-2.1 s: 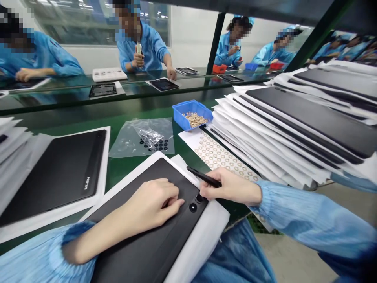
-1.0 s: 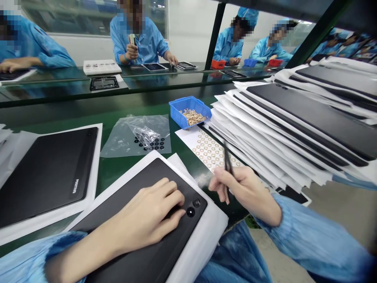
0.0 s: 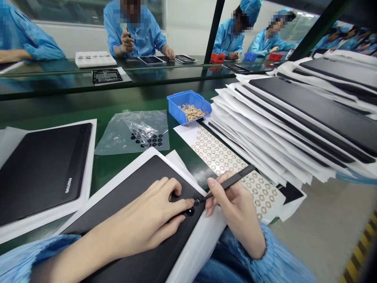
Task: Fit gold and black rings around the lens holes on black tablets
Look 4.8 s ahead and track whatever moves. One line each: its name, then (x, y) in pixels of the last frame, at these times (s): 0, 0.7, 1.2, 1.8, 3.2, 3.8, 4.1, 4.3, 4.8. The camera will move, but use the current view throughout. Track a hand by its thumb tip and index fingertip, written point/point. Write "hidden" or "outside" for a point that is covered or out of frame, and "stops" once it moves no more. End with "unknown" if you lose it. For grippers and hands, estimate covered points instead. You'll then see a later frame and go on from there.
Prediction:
black tweezers: (230, 182) (227, 182) (183, 132) (107, 130) (153, 135) (171, 150) (174, 145) (174, 141) (176, 141)
black tablet with white liner: (138, 228) (138, 228) (138, 228) (138, 228) (138, 228) (143, 226) (141, 229) (142, 233) (139, 239)
left hand: (179, 215)/(196, 207) (179, 215)/(195, 207) (180, 216)/(185, 208) (176, 207)/(176, 200) (146, 164)/(146, 163) (140, 153)/(138, 161) (143, 154)/(141, 157) (146, 156)/(143, 166) (148, 163)/(138, 168)
right hand: (208, 178)/(214, 189) (202, 180)/(212, 189) (152, 154)/(170, 159) (101, 142)/(108, 136) (151, 140)/(161, 148) (162, 153)/(168, 160) (163, 148)/(169, 155) (162, 147)/(168, 155) (163, 150)/(165, 153)

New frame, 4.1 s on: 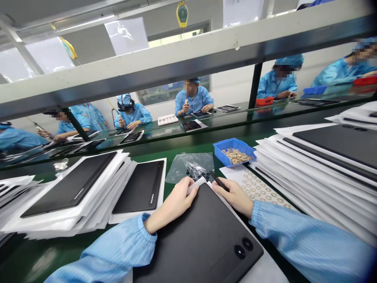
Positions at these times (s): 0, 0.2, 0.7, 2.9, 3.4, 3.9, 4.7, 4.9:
black tweezers: (220, 183) (220, 181) (221, 181) (232, 169) (228, 173) (228, 171) (263, 174) (261, 178)
black tablet with white liner: (194, 244) (196, 244) (196, 243) hidden (134, 177) (136, 180) (138, 184) (138, 184)
left hand: (197, 186)/(195, 188) (200, 188)/(196, 195) (202, 193)/(194, 195) unknown
right hand: (211, 184)/(215, 191) (211, 183)/(215, 191) (212, 185)/(213, 188) (222, 172)/(226, 176) (216, 179)/(224, 182) (217, 173)/(222, 181) (249, 172)/(251, 178) (248, 176)/(252, 181)

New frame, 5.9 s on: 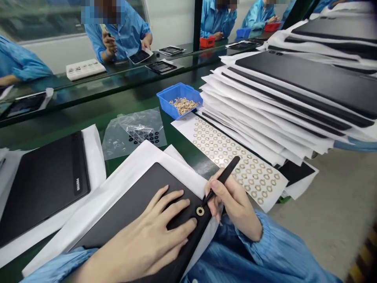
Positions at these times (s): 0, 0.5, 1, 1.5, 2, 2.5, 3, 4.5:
black tweezers: (221, 180) (223, 180) (224, 180) (232, 185) (237, 189) (283, 176) (181, 82) (136, 126)
left hand: (179, 235)/(197, 225) (181, 233)/(201, 224) (184, 234)/(201, 223) (189, 228)/(203, 209) (188, 226)/(203, 209) (190, 228)/(196, 207) (141, 170)/(143, 175) (122, 135)/(129, 135)
right hand: (212, 179)/(211, 190) (211, 181)/(211, 190) (212, 183)/(210, 191) (219, 190)/(214, 192) (218, 194)/(215, 195) (237, 184)/(234, 185) (176, 87)/(176, 89) (131, 135)/(133, 134)

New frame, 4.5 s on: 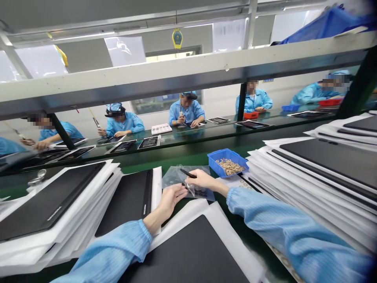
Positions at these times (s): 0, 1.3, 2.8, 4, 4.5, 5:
black tweezers: (190, 175) (186, 181) (206, 172) (252, 274) outside outside
left hand: (180, 179)/(183, 180) (184, 183)/(186, 183) (185, 191)/(186, 186) (230, 281)/outside outside outside
right hand: (185, 181)/(186, 180) (181, 185)/(186, 190) (207, 186)/(209, 190) outside outside outside

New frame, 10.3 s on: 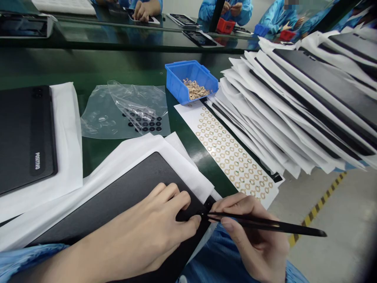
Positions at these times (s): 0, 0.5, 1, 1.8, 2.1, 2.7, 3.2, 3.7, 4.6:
black tweezers: (265, 225) (262, 223) (261, 223) (334, 208) (120, 95) (153, 106) (170, 135) (184, 130) (201, 119)
black tablet with white liner: (130, 219) (130, 219) (130, 219) (130, 219) (130, 219) (130, 219) (130, 219) (120, 222) (133, 207)
left hand: (175, 226)/(196, 223) (175, 225)/(197, 222) (176, 225)/(197, 221) (181, 221)/(184, 226) (185, 225)/(184, 221) (150, 182)/(155, 179) (133, 151)/(127, 145) (124, 147)/(113, 152) (115, 138)/(120, 147)
right hand: (223, 217)/(224, 220) (222, 215)/(222, 221) (220, 214)/(221, 220) (243, 209)/(249, 214) (100, 111)/(118, 118) (138, 112)/(155, 126) (157, 146)/(169, 146) (166, 138)/(177, 144) (176, 153)/(155, 127)

